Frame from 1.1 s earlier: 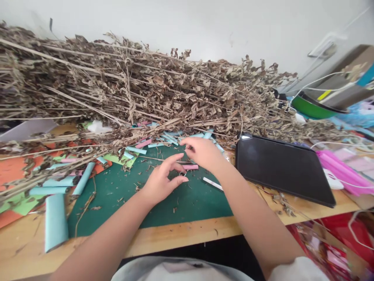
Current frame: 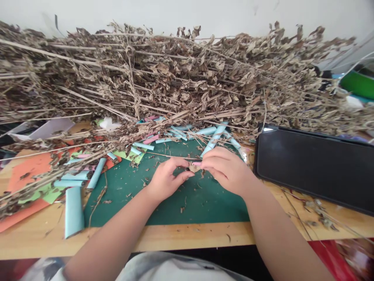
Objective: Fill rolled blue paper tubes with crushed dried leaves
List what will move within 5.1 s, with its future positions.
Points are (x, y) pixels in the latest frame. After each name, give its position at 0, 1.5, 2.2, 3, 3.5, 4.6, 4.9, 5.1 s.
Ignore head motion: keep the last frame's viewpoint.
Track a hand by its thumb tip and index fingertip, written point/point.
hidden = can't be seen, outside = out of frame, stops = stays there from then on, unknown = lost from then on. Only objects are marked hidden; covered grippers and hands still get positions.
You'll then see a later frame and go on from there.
small clump of dried leaves: (195, 168) (191, 168) (188, 178) (176, 180) (175, 194) (171, 198) stops
left hand: (192, 174)/(188, 166) (190, 172)/(190, 170) (194, 188)/(197, 176) (182, 189)/(194, 184) (196, 210)/(196, 195) (199, 220)/(190, 204) stops
right hand: (206, 165)/(198, 169) (196, 167)/(191, 171) (195, 178)/(194, 185) (187, 184)/(181, 189) (198, 181)/(188, 199) (190, 197)/(186, 209) stops

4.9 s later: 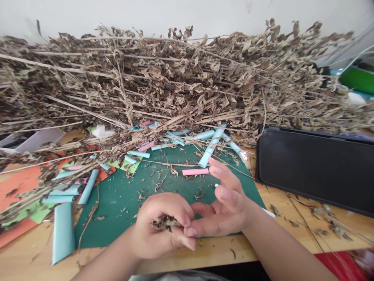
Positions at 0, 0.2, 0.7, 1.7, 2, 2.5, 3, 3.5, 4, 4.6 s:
small clump of dried leaves: (165, 223) (165, 223) (165, 224) (166, 214) (167, 209) (168, 210) (168, 209) (167, 214) (166, 218) (166, 219)
left hand: (198, 248)/(187, 231) (196, 248)/(187, 232) (195, 246)/(186, 231) (189, 228)/(186, 217) (190, 223)/(184, 212) (191, 222)/(186, 212) (190, 228)/(184, 210) (189, 231)/(185, 217) (189, 236)/(185, 223) (189, 237)/(185, 225)
right hand: (187, 216)/(183, 234) (187, 215)/(183, 234) (189, 208)/(182, 230) (193, 197)/(181, 218) (193, 197)/(181, 213) (193, 195)/(179, 214) (193, 197)/(182, 221) (190, 206)/(183, 224) (188, 207)/(182, 223) (186, 213)/(181, 227)

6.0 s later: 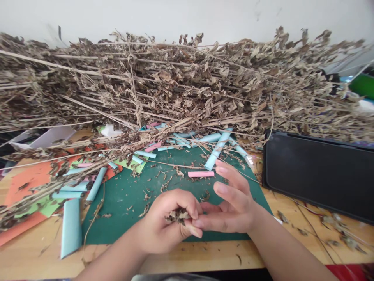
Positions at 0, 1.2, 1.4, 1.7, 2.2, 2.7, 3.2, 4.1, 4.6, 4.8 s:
left hand: (200, 233)/(197, 222) (201, 230)/(197, 221) (199, 229)/(196, 219) (200, 228)/(195, 217) (199, 230)/(195, 218) (199, 230)/(194, 218) (199, 229)/(193, 217) (197, 224)/(192, 213) stops
right hand: (203, 203)/(192, 224) (200, 205)/(193, 222) (200, 205)/(191, 223) (203, 202)/(191, 219) (202, 201)/(190, 222) (200, 200)/(191, 220) (203, 202)/(190, 219) (193, 210)/(185, 200) (193, 211)/(184, 199) (194, 209)/(183, 193)

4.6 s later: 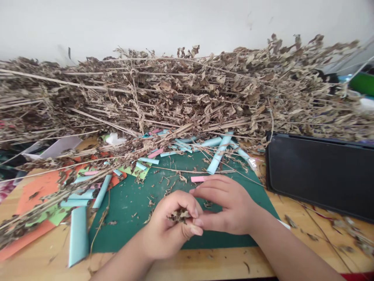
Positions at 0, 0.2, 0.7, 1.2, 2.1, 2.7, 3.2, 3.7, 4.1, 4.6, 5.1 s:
rolled blue paper tube: hidden hidden hidden hidden hidden hidden hidden hidden hidden (173, 231) (183, 210)
small clump of dried leaves: (179, 215) (180, 216) (179, 220) (179, 221) (179, 220) (179, 221) (180, 220) (182, 227) (179, 213) hidden hidden
left hand: (200, 231)/(194, 219) (199, 231)/(195, 220) (201, 236)/(195, 223) (201, 234)/(196, 224) (200, 234)/(195, 223) (200, 237)/(195, 223) (199, 267)/(195, 218) (207, 264)/(203, 229) (202, 224)/(197, 210) (208, 220)/(201, 186) (206, 222)/(201, 182)
right hand: (197, 216)/(187, 204) (198, 215)/(187, 199) (198, 216)/(187, 209) (198, 215)/(187, 205) (197, 216)/(187, 206) (198, 218)/(187, 215) (197, 225)/(187, 232) (199, 224)/(188, 246) (202, 213)/(193, 217) (200, 208)/(187, 209) (200, 201)/(189, 200)

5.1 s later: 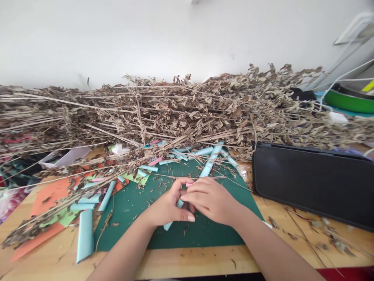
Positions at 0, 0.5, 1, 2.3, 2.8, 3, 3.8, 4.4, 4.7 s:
rolled blue paper tube: (176, 209) (179, 198) (182, 202) (188, 201) (190, 199) (188, 195) stops
left hand: (195, 219)/(193, 186) (192, 198)/(190, 177) (190, 203)/(193, 176) (195, 205)/(193, 187) (198, 203)/(199, 203) (195, 199)/(199, 192) (194, 198)/(196, 194) (193, 199)/(196, 191) (194, 201)/(196, 197)
right hand: (191, 201)/(182, 201) (190, 200)/(184, 194) (191, 194)/(186, 193) (198, 190)/(195, 193) (196, 188)/(193, 192) (196, 189)/(193, 192) (194, 193)/(191, 196) (197, 193)/(191, 188) (197, 194)/(189, 197)

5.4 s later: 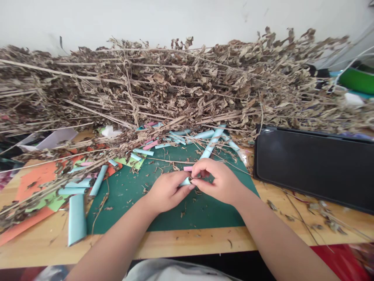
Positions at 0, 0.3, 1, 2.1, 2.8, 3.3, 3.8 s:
rolled blue paper tube: (185, 182) (184, 179) (183, 179) (184, 181) (182, 181) (168, 180) (191, 197)
left hand: (193, 185)/(192, 184) (190, 182)/(191, 179) (191, 182)/(192, 180) (192, 184)/(191, 183) (191, 184)/(190, 184) (180, 178)/(171, 189) (202, 203)/(192, 205)
right hand: (195, 179)/(194, 179) (193, 176)/(195, 180) (195, 175)/(191, 175) (193, 177)/(192, 179) (193, 183)/(185, 183) (199, 166)/(195, 157) (221, 183)/(223, 186)

